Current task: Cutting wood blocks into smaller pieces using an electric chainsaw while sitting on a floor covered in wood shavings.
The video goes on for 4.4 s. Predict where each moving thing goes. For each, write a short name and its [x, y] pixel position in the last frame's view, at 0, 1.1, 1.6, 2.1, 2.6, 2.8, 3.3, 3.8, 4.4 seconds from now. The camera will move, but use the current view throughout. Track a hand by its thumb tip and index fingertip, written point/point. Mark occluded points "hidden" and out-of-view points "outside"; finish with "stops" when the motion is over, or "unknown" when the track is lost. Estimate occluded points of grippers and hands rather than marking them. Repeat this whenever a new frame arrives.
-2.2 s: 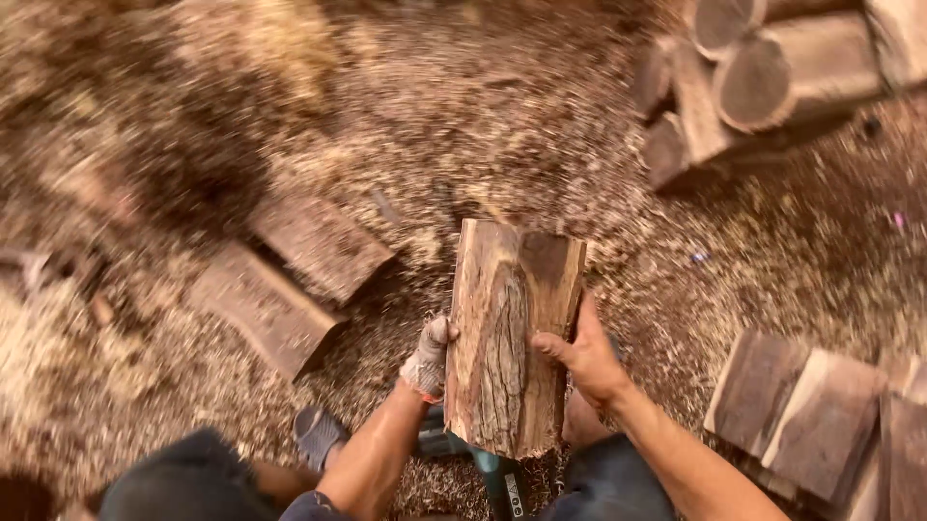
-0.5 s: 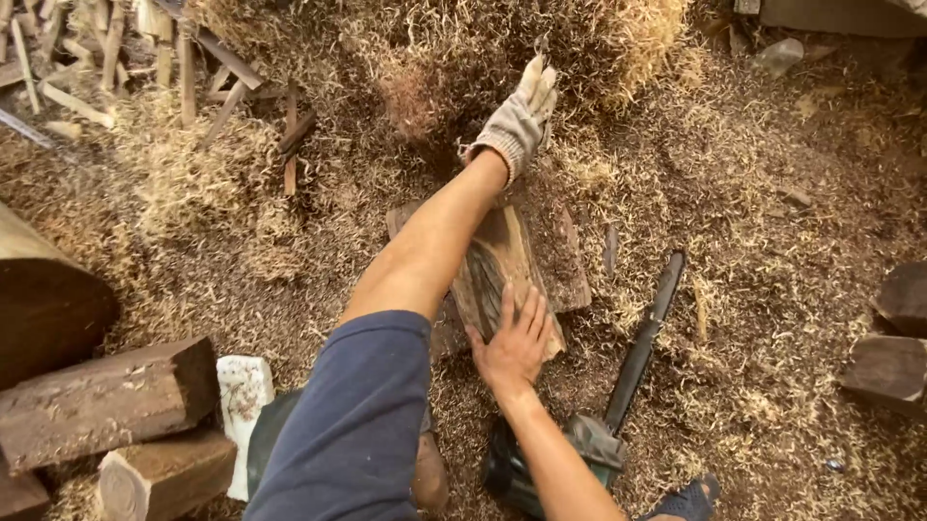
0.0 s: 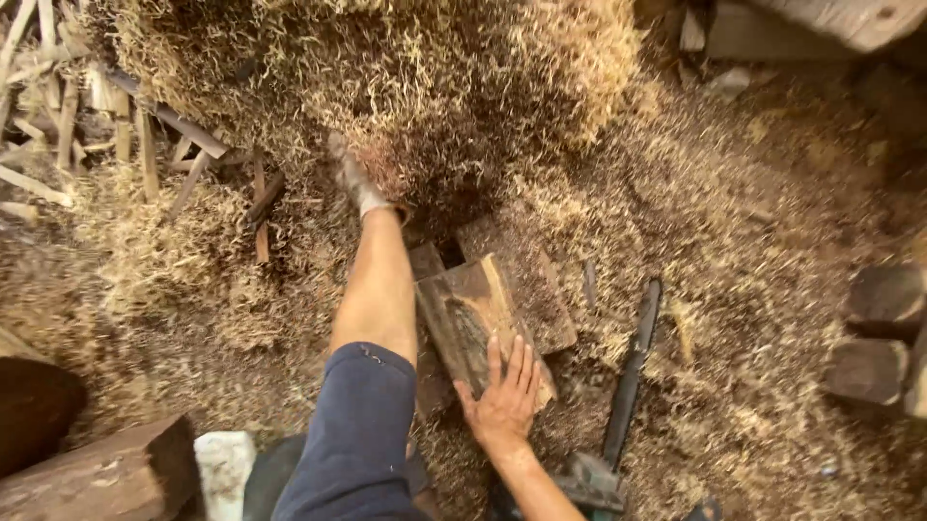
wood block with bark: [481, 330] [475, 344] [505, 338] stops
teal electric chainsaw: [591, 489] [591, 489] [591, 489] [591, 489] [599, 484] [586, 487] [547, 452] [530, 437] [534, 434]
right hand: [457, 382]/[498, 338] [457, 410]/[492, 354] outside outside outside outside outside outside outside

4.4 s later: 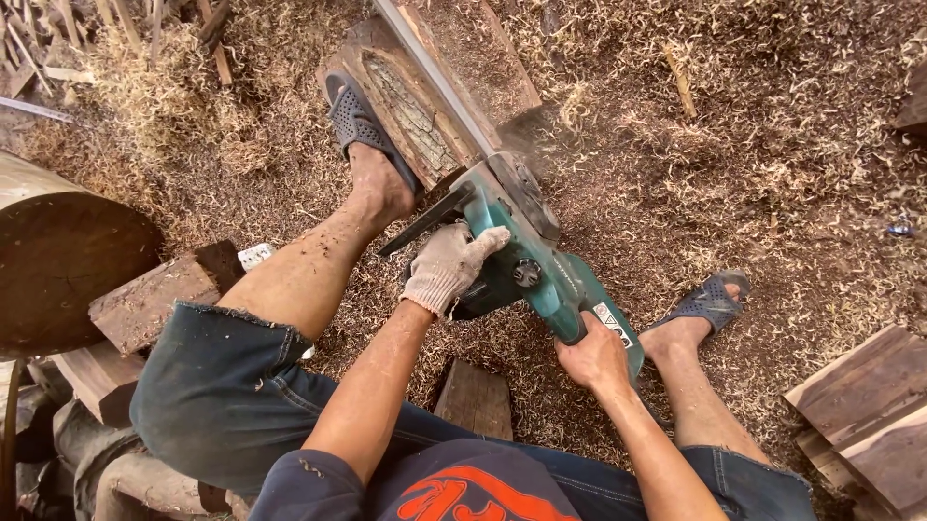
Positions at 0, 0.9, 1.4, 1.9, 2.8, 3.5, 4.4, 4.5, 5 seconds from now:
left hand: [509, 236]/[472, 253] [496, 232]/[466, 245] [500, 229]/[472, 243] [506, 229]/[472, 247] [492, 226]/[481, 232] [489, 218]/[479, 231] [518, 225]/[486, 248] [518, 227]/[487, 245] [530, 248]/[498, 254]
right hand: [561, 341]/[572, 324] [549, 341]/[568, 326] [550, 340]/[572, 322] [559, 337]/[569, 315] [545, 336]/[571, 319] [533, 341]/[566, 329] [553, 331]/[575, 315] stops

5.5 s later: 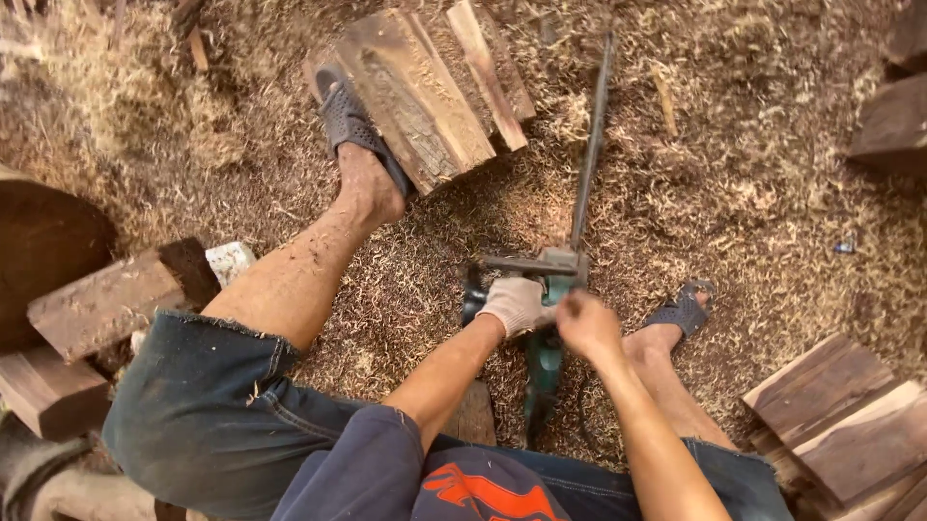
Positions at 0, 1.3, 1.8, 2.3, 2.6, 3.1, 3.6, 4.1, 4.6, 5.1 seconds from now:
wood block with bark: [416, 101] [452, 81] [446, 87] [447, 108] [425, 101] [422, 87] stops
teal electric chainsaw: [553, 289] [527, 287] [527, 287] [527, 287] [527, 287] [527, 287] [549, 290] [561, 306] [522, 251] [520, 240]
thin wood offcut strip: [487, 75] [487, 75] [487, 75] [506, 82] [580, 52] hidden hidden hidden hidden hidden
left hand: [568, 313]/[524, 312] [411, 88]/[414, 94] [418, 71]/[389, 91] [422, 92]/[393, 117] [403, 140]/[368, 148] [500, 242]/[480, 221] [573, 323]/[540, 325] [590, 320]/[545, 325] [550, 276]/[517, 272] [545, 259]/[496, 252]
right hand: [561, 313]/[567, 310] [455, 94]/[488, 67] [448, 99]/[470, 85] [506, 127]/[512, 127] [603, 71]/[615, 76] [275, 227]/[272, 112] [587, 376]/[612, 354] [555, 423]/[583, 391] [554, 361]/[577, 338] [557, 351]/[573, 330]

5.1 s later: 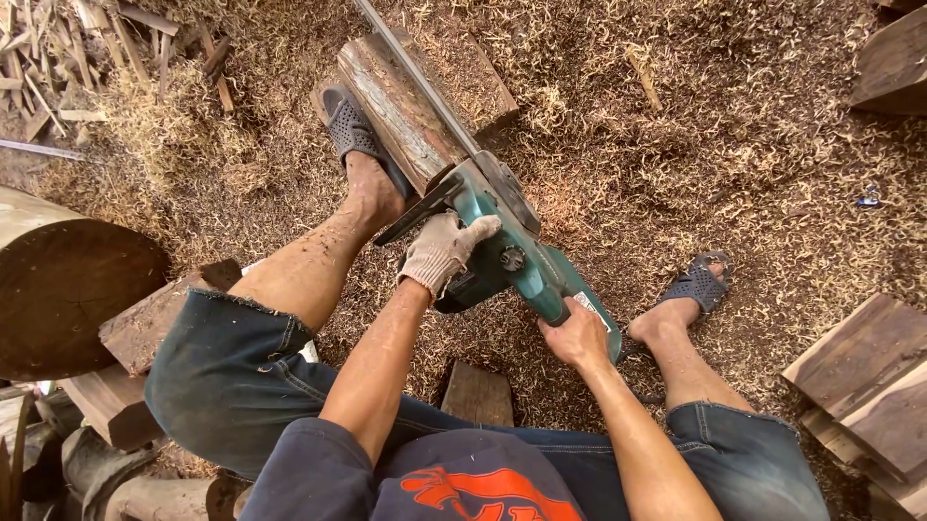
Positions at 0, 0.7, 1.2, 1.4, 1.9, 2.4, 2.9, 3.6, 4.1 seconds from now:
teal electric chainsaw: [495, 223] [493, 219] [493, 217] [495, 215] [497, 214] [498, 212] [503, 219] [513, 221] [521, 227]
left hand: [498, 225]/[462, 230] [490, 218]/[458, 231] [486, 214]/[461, 233] [484, 213]/[460, 231] [480, 207]/[463, 228] [479, 205]/[465, 226] [496, 215]/[477, 231] [515, 222]/[483, 242] [525, 226]/[493, 245]
right hand: [540, 324]/[558, 304] [546, 327]/[557, 311] [543, 325]/[554, 313] [533, 323]/[554, 314] [528, 323]/[554, 315] [527, 325]/[555, 319] [537, 324]/[560, 314] [553, 320]/[570, 300] [564, 317]/[577, 304]

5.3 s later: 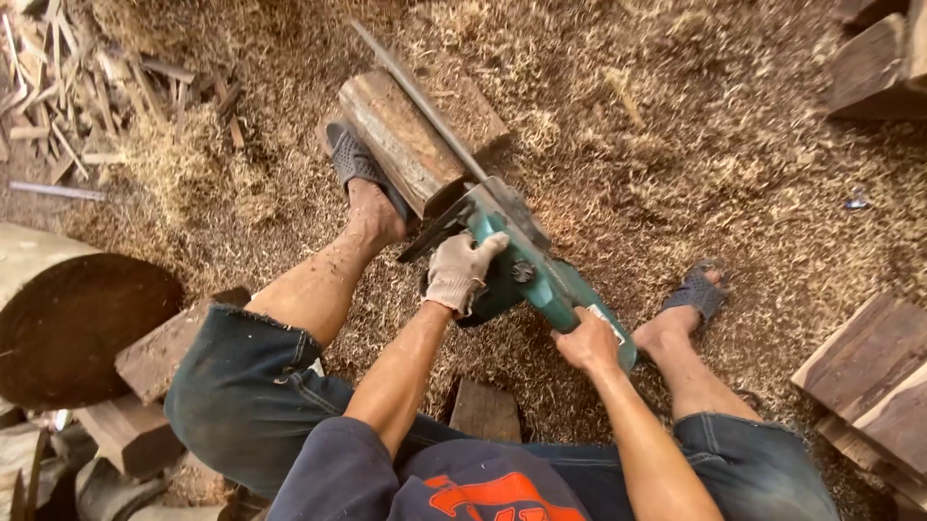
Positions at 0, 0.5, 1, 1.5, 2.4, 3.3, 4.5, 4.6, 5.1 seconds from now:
wood block with bark: [404, 142] [404, 142] [379, 138] [416, 105] [385, 132] [414, 115] stops
teal electric chainsaw: [507, 243] [561, 291] [563, 315] [563, 315] [563, 315] [554, 293] [495, 242] stops
left hand: [505, 240]/[483, 259] [557, 308]/[519, 311] [418, 229]/[419, 250] [410, 135]/[401, 155] [401, 144]/[361, 163] [573, 287]/[542, 302] [490, 220]/[486, 241] [489, 221]/[486, 239] [489, 217]/[463, 248]
right hand: [558, 336]/[571, 315] [557, 364]/[567, 358] [389, 198]/[423, 137] [428, 139]/[458, 105] [472, 198]/[495, 172] [562, 336]/[598, 316] [530, 327]/[552, 318] stops

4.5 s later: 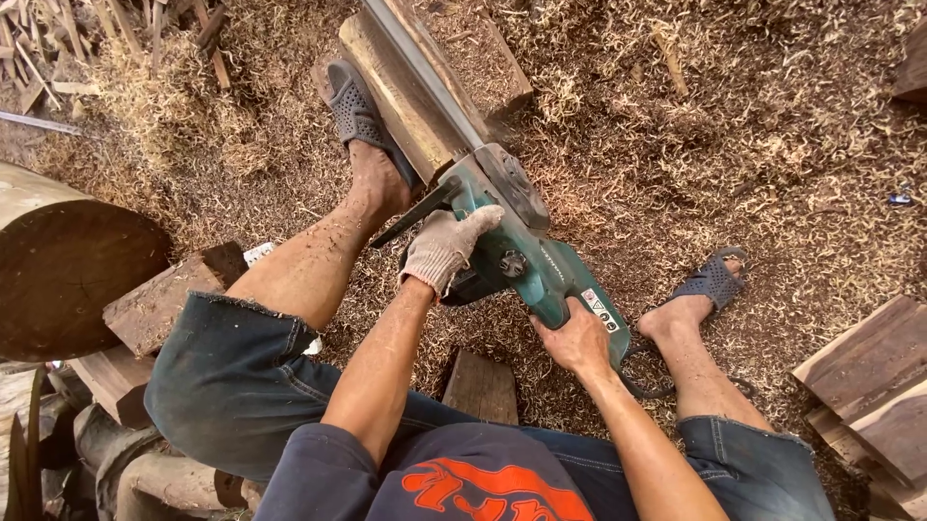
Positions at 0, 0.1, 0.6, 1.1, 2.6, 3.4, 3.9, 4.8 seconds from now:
teal electric chainsaw: [500, 221] [499, 222] [499, 219] [498, 216] [497, 203] [495, 201] [502, 205] [510, 197]
left hand: [498, 213]/[492, 232] [497, 213]/[492, 229] [498, 208]/[467, 237] [492, 203]/[466, 237] [476, 188]/[467, 183] [474, 172]/[471, 173] [488, 178]/[471, 201] [504, 187]/[474, 212]
right hand: [533, 323]/[556, 313] [533, 322]/[556, 313] [532, 321]/[556, 311] [527, 323]/[558, 313] [504, 345]/[549, 324] [501, 350]/[546, 324] [526, 330]/[560, 313] [552, 316]/[568, 289]

